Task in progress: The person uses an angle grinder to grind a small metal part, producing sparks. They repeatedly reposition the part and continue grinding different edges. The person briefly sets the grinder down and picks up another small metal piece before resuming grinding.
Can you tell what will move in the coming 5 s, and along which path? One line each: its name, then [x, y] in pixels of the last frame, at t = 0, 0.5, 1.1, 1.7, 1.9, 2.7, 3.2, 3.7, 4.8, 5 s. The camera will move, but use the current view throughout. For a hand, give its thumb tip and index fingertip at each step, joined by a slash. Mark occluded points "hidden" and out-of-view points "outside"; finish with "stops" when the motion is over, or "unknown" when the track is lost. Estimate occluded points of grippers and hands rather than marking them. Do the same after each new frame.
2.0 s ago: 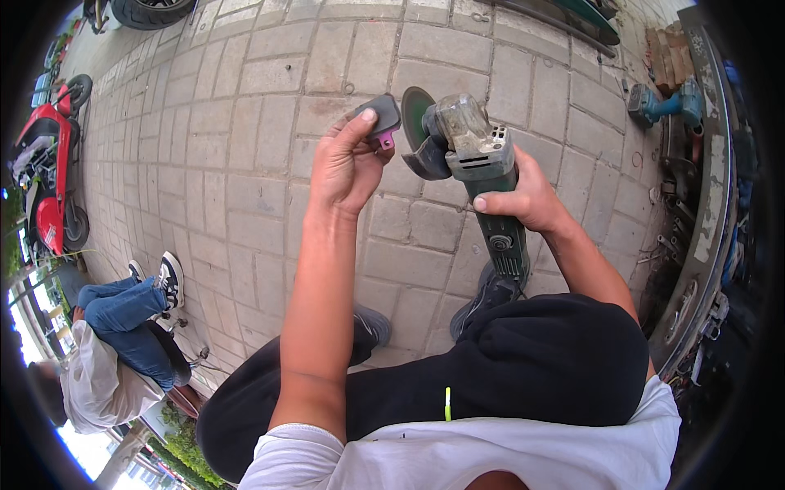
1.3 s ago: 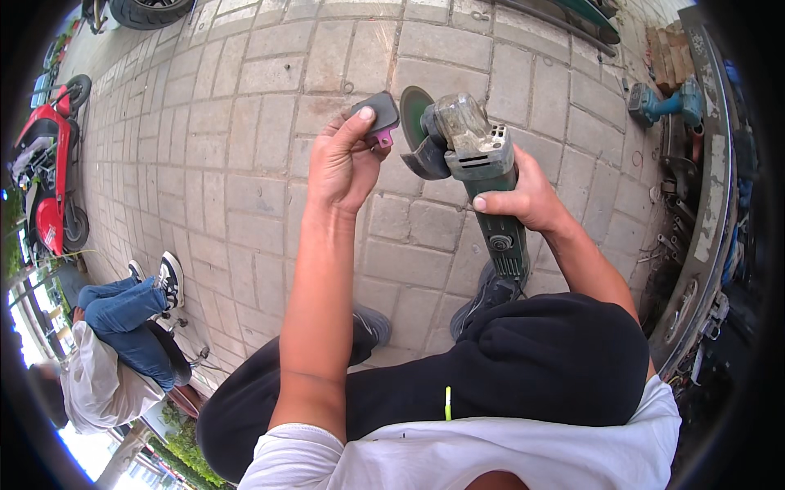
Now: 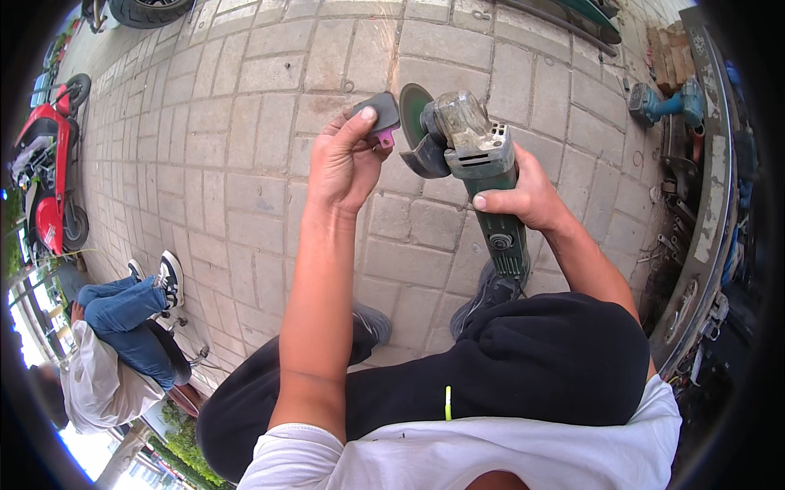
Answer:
green angle grinder: [483, 167] [483, 166] [484, 165] [483, 162] [483, 163] [485, 165] [485, 162] [524, 145] [526, 161] [513, 172]
pink-backed brake pad: [378, 115] [380, 116] [380, 116] [380, 118] [381, 119] [382, 117] [385, 122] [401, 129] [407, 138] [406, 136]
left hand: [367, 110]/[374, 103] [369, 109]/[376, 103] [369, 109]/[380, 101] [371, 111]/[376, 105] [372, 111]/[378, 106] [369, 111]/[381, 101] [375, 115]/[384, 106] [397, 126]/[393, 127] [399, 141]/[404, 135] [397, 138]/[404, 132]

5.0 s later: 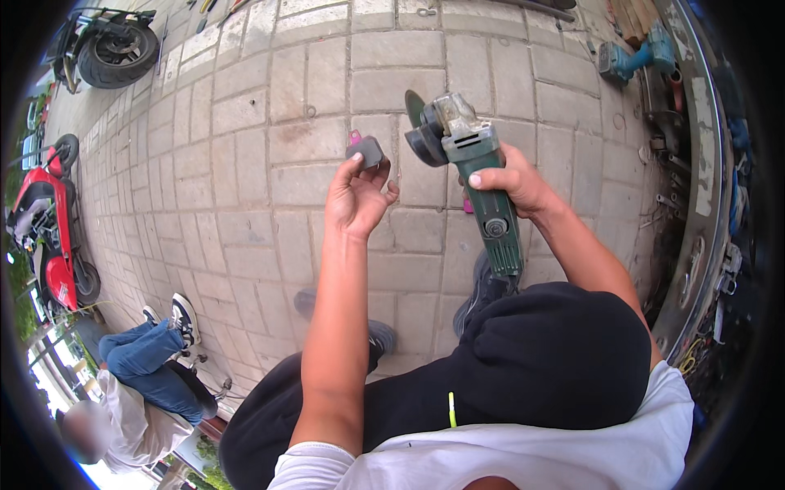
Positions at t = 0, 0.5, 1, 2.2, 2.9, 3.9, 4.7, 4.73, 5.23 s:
green angle grinder: [478, 165] [466, 191] [464, 196] [548, 155] [538, 131] [514, 98] [514, 104] [514, 108] [514, 115]
pink-backed brake pad: [365, 152] [358, 147] [354, 147] [388, 144] stops
pink-backed brake pad: [469, 205] [469, 205] [469, 205] [469, 205] [469, 205] [469, 205] [452, 197] [448, 199] [443, 210]
left hand: [358, 155]/[366, 147] [351, 157]/[351, 148] [349, 157]/[343, 147] [336, 186]/[329, 193] [483, 223]/[467, 193] [455, 223]/[447, 208] [446, 216]/[447, 207] [438, 218]/[440, 208] [452, 221]/[424, 205]
right hand: [476, 177]/[463, 154] [467, 206]/[448, 175] [468, 215]/[444, 182] [563, 145]/[525, 135] [542, 107]/[529, 114] [495, 94]/[523, 83] stops

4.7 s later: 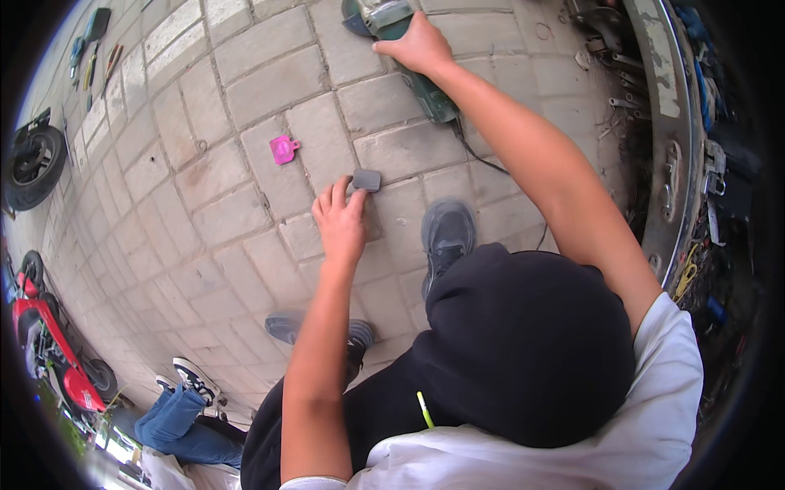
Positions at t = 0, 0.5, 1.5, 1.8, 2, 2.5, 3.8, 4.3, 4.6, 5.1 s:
green angle grinder: [411, 54] [412, 61] [406, 44] [405, 45] [406, 46] [407, 45] [372, 28] [379, 28] [386, 25] [397, 30]
pink-backed brake pad: [367, 180] [368, 190] [297, 170] [294, 170] [305, 172] [304, 181] hidden [327, 186] stops
left hand: [365, 202]/[363, 192] [384, 197]/[348, 192] [296, 175]/[299, 167] [293, 174]/[294, 163] [307, 175]/[299, 160] [310, 182]/[297, 166] [320, 168]/[306, 151] [294, 161]/[287, 153] [242, 166]/[278, 136] [222, 176]/[283, 123]
right hand: [377, 49]/[411, 23] [382, 46]/[415, 21] [381, 46]/[416, 21] [382, 46]/[417, 23] [383, 45]/[418, 23] [384, 45]/[418, 22] [363, 59]/[390, 35] [368, 58]/[396, 34] [369, 49]/[400, 25] [395, 33]/[388, 36]

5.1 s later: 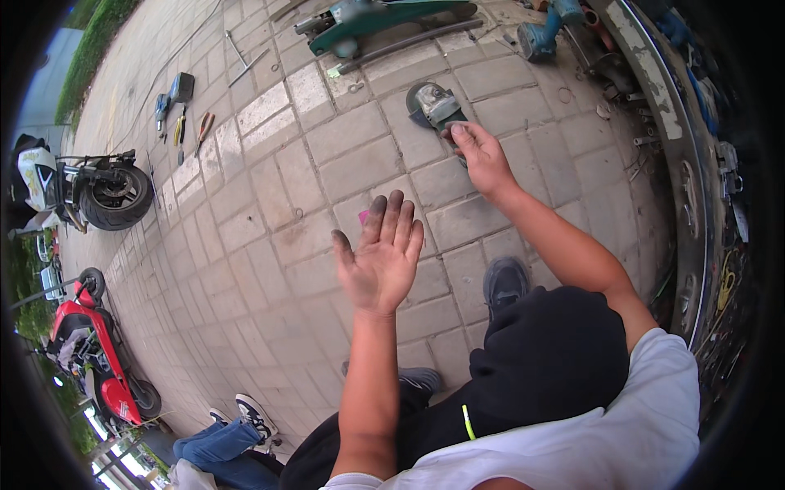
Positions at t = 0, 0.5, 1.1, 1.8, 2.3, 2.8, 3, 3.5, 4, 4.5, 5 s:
green angle grinder: [449, 120] [449, 120] [458, 135] [457, 134] [466, 169] [480, 153] [479, 173] [461, 152] [484, 144] [472, 142] [441, 238]
pink-backed brake pad: [405, 249] [405, 249] [405, 246] [418, 259] [382, 257] [392, 270] [397, 269] [454, 263] [478, 244] [390, 239] [345, 245]
left hand: [336, 232]/[382, 198] [369, 239]/[381, 237] [408, 251]/[390, 244] [420, 262]/[410, 259] [388, 259]/[383, 255] [396, 275]/[390, 274] [399, 277]/[392, 272] [457, 264]/[453, 252] [486, 247]/[480, 240] [390, 240]/[387, 235] [341, 250]/[335, 241]
right hand: [450, 128]/[445, 129] [414, 215]/[412, 199] [441, 133]/[469, 104] [441, 134]/[468, 106] [462, 167]/[469, 145] [485, 151]/[484, 129] [478, 169]/[478, 145] [452, 128]/[457, 133] [472, 122]/[478, 126] [457, 135]/[462, 126] [449, 244]/[437, 212]

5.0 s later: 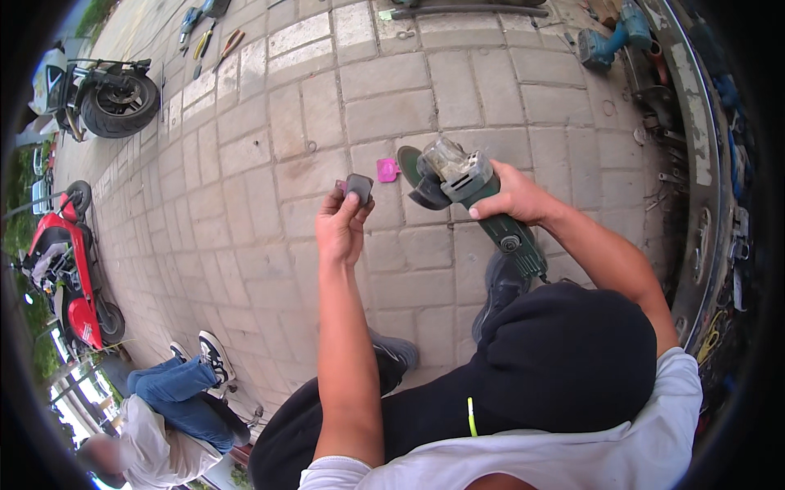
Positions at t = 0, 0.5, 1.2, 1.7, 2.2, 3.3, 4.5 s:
green angle grinder: [478, 200] [468, 223] [479, 219] [477, 219] [478, 220] [475, 220] hidden
pink-backed brake pad: [358, 189] [360, 188] [374, 178] stops
left hand: [352, 193]/[347, 183] [350, 191]/[350, 179] [363, 177]/[361, 170] stops
right hand: [474, 212]/[465, 178] [465, 237]/[446, 203] [483, 226]/[454, 217] [482, 228]/[451, 215] stops

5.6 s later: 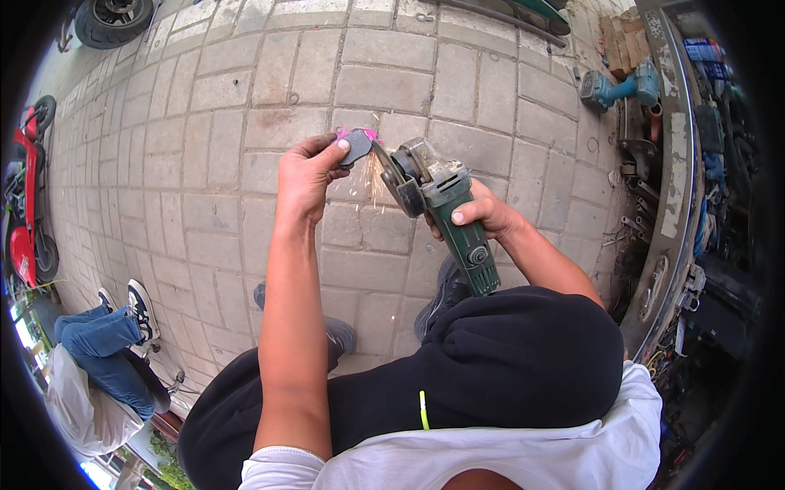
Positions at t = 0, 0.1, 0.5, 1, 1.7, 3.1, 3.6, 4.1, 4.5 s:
pink-backed brake pad: [356, 146] [355, 146] [355, 147] [354, 147] [347, 149] [336, 150] stops
left hand: [344, 140]/[340, 136] [345, 140]/[340, 136] [345, 141]/[342, 137] [343, 141]/[341, 137] [337, 146]/[335, 139] [328, 147]/[326, 134] stops

